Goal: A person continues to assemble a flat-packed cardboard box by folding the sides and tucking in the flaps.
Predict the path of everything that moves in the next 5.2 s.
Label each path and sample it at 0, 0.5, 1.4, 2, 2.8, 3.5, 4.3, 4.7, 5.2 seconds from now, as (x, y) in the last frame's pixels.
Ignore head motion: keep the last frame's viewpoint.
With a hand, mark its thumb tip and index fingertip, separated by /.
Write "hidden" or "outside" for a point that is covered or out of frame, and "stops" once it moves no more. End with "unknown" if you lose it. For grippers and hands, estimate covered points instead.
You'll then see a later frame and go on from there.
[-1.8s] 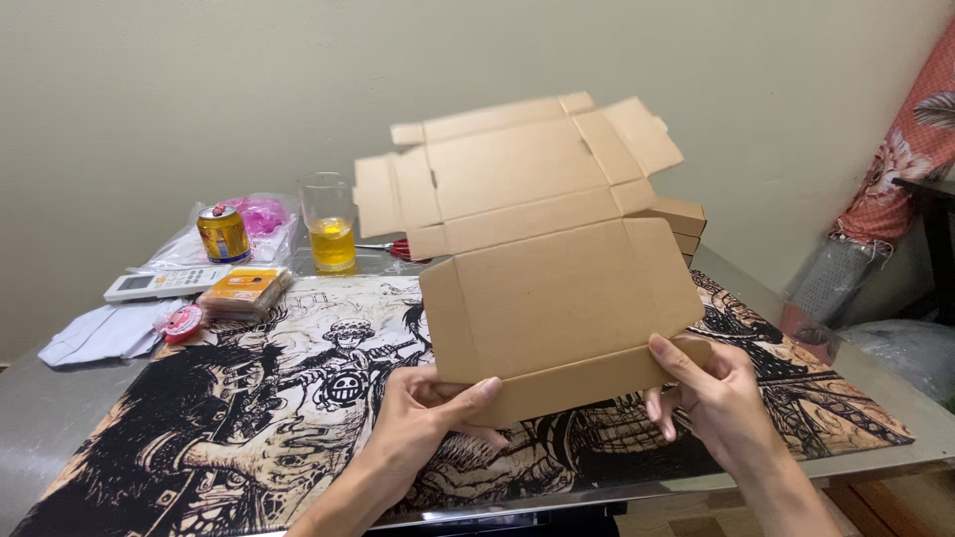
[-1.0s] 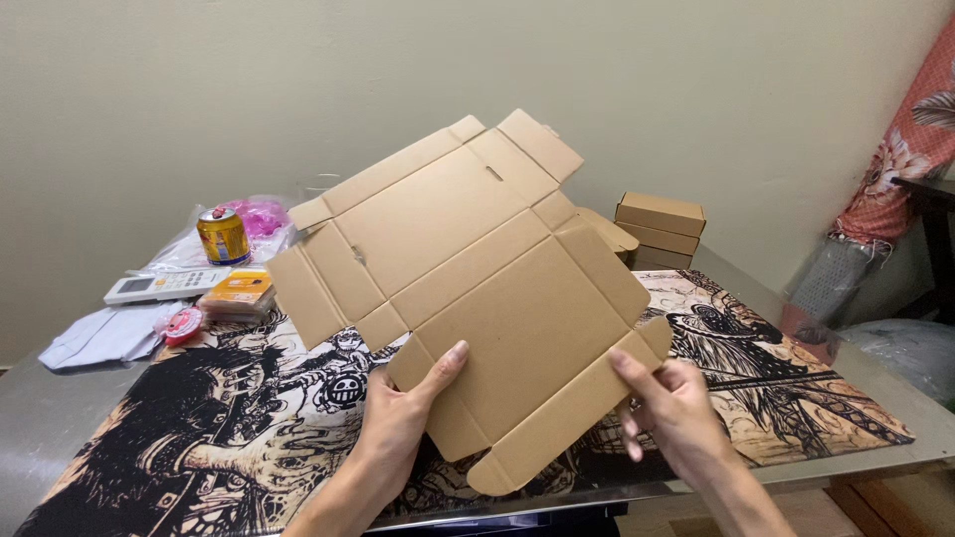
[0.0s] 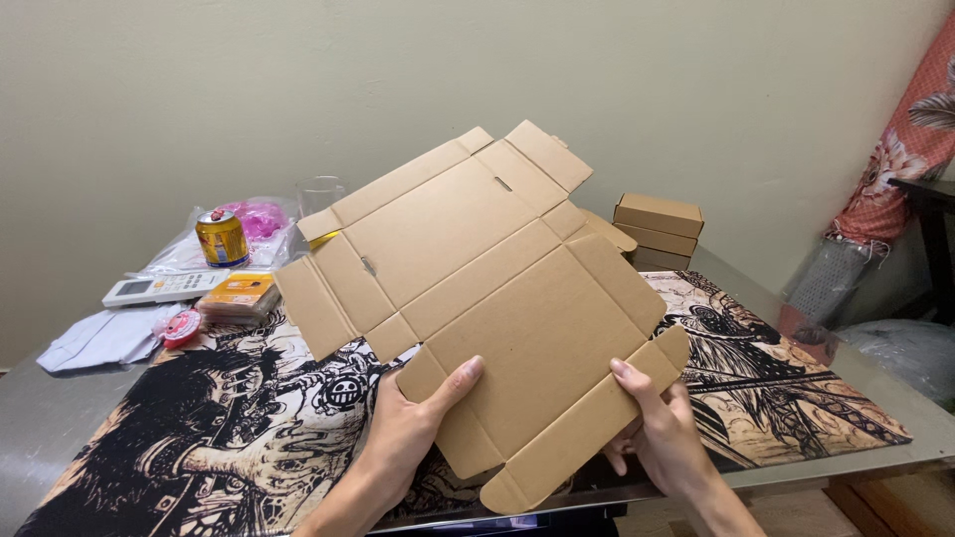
flat brown cardboard box blank: (480, 298) (513, 292) (486, 275) (471, 275) (449, 270) (443, 269) (532, 285) (577, 281) (561, 306)
left hand: (476, 364)/(473, 342) (495, 386)/(508, 390) (496, 383)/(496, 391) (471, 362)/(481, 385) (471, 359)/(474, 375) (483, 375)/(485, 411) (412, 406)/(397, 363) (453, 352)/(469, 336) (484, 378)/(483, 368)
right hand: (615, 363)/(620, 382) (635, 357)/(639, 367) (570, 402)/(562, 404) (558, 423)/(556, 433) (558, 405)/(553, 431) (557, 403)/(561, 398) (697, 326)/(692, 323) (728, 322)/(737, 304) (691, 333)/(687, 342)

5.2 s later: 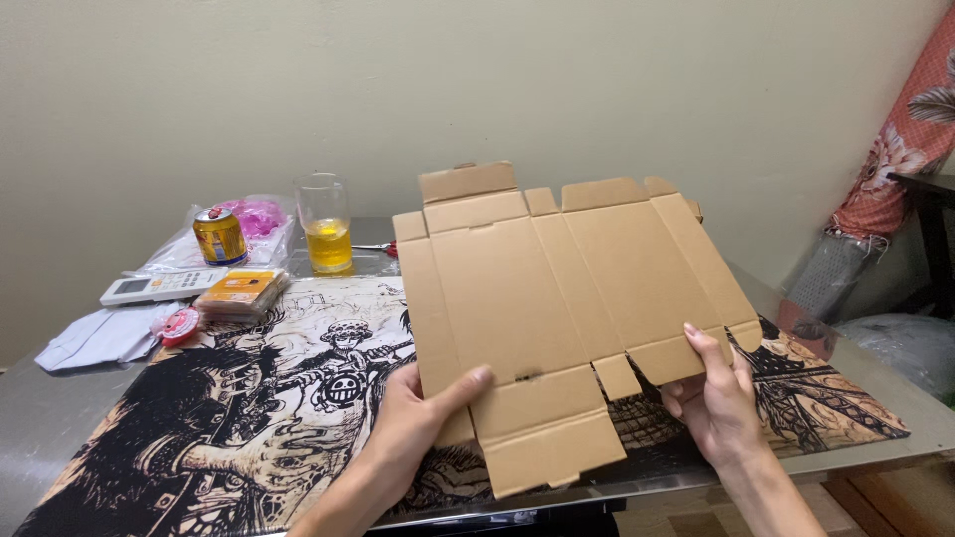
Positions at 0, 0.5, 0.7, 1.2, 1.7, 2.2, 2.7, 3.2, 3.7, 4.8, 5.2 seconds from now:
flat brown cardboard box blank: (560, 301) (553, 306) (553, 306) (554, 308) (553, 309) (552, 314) (557, 305) (550, 303) (548, 306) (551, 312) (535, 288)
left hand: (483, 374)/(482, 364) (481, 375)/(479, 363) (483, 378)/(484, 364) (486, 379)/(485, 368) (487, 379)/(486, 367) (504, 398)/(489, 378) (502, 403)/(484, 367) (509, 397)/(492, 370) (514, 404)/(501, 384) (521, 420)/(501, 379) (502, 398)/(485, 365)
right hand: (690, 328)/(686, 337) (657, 339)/(660, 368) (658, 338)/(663, 375) (648, 342)/(650, 366) (642, 343)/(657, 360) (645, 346)/(648, 366) (631, 350)/(635, 348) (633, 341)/(640, 365) (641, 340)/(661, 355) (603, 375)/(600, 378) (584, 392)/(586, 414)

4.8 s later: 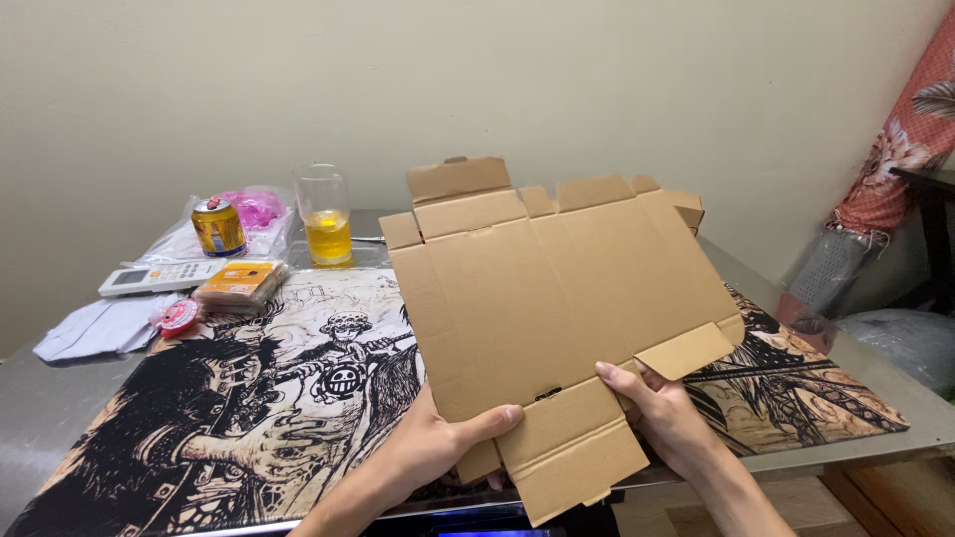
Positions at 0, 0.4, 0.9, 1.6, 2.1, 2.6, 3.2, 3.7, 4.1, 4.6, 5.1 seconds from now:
flat brown cardboard box blank: (552, 306) (536, 281) (509, 291) (510, 278) (489, 268) (492, 278) (496, 286) (498, 278) (501, 268) (483, 264) (477, 256)
left hand: (522, 414)/(502, 372) (503, 391)/(486, 358) (513, 390)/(503, 378) (518, 405)/(515, 408) (525, 407)/(530, 421) (534, 422)/(535, 441) (532, 426)/(530, 442) (500, 381)/(502, 413) (506, 381)/(504, 408) (496, 373)/(499, 400) (486, 369)/(493, 400)
right hand: (604, 369)/(601, 371) (585, 385)/(587, 407) (588, 377)/(585, 392) (596, 372)/(597, 383) (590, 382)/(577, 385) (606, 366)/(591, 366) (613, 364)/(605, 350) (611, 368)/(602, 351) (600, 387)/(601, 362) (578, 395)/(584, 411) (588, 378)/(594, 403)

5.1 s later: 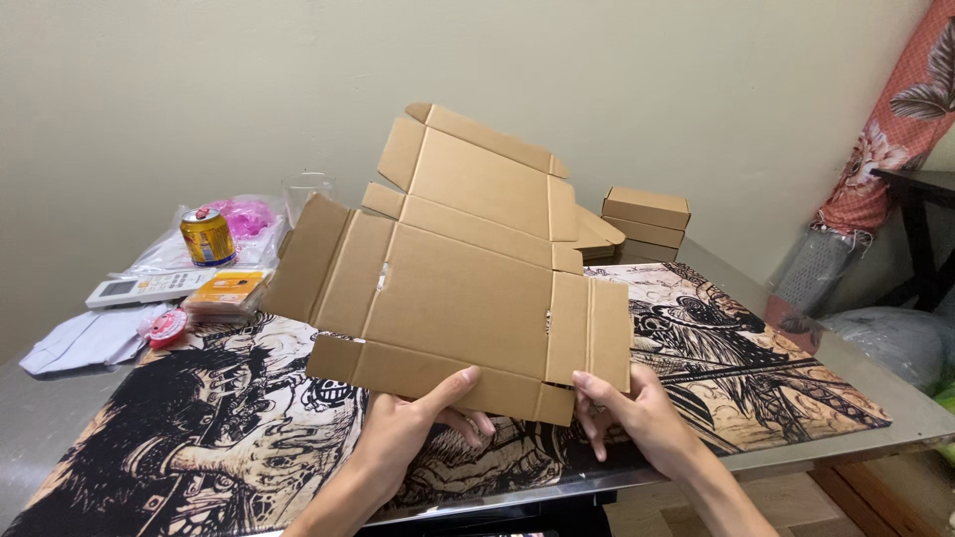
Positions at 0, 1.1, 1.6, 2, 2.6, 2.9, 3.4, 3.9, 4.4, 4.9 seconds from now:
flat brown cardboard box blank: (466, 261) (489, 241) (514, 241) (510, 253) (510, 264) (516, 256) (507, 271) (512, 253) (509, 258) (545, 277)
left hand: (475, 373)/(483, 404) (453, 346)/(454, 357) (457, 344)/(461, 358) (443, 338)/(469, 358) (476, 363)/(492, 376) (479, 367)/(498, 361) (471, 368)/(488, 355) (476, 374)/(489, 422) (479, 373)/(489, 430) (378, 330)/(441, 323)
right hand: (577, 379)/(583, 405) (607, 342)/(602, 356) (602, 357)/(605, 372) (604, 356)/(607, 368) (602, 354)/(603, 364) (603, 351)/(607, 361) (603, 357)/(613, 380) (602, 353)/(609, 360) (602, 353)/(612, 356) (658, 351)/(672, 356)

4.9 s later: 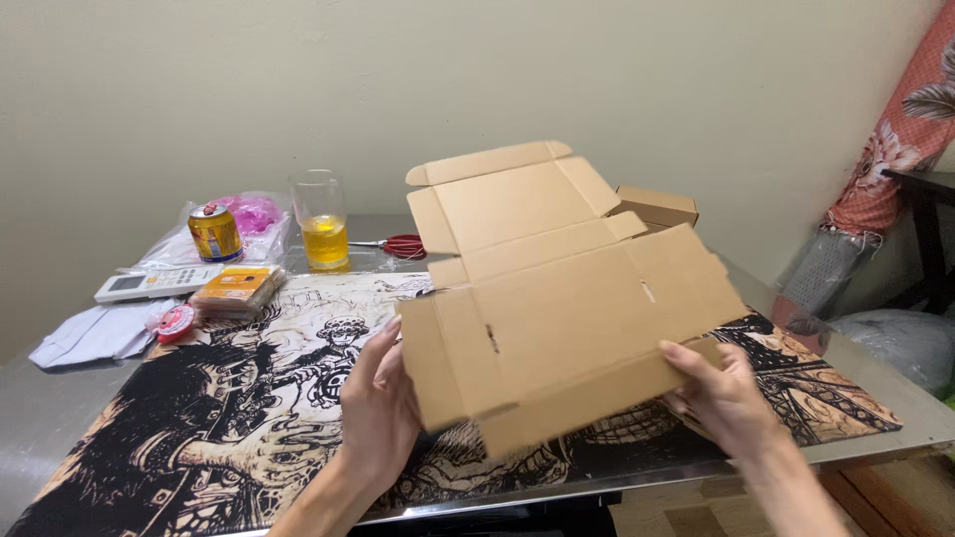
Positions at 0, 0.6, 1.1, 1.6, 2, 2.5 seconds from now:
flat brown cardboard box blank: (552, 276) (552, 314) (522, 336) (543, 372) (551, 391) (544, 388)
left hand: (385, 328)/(448, 321) (485, 373)/(496, 357) (482, 374)/(472, 359) (499, 410)/(475, 356) (504, 429)/(489, 381) (497, 394)/(478, 354)
right hand: (666, 352)/(679, 357) (699, 338)/(690, 319) (649, 334)/(653, 324) (605, 353)/(639, 283) (577, 386)/(629, 289) (568, 378)/(639, 303)

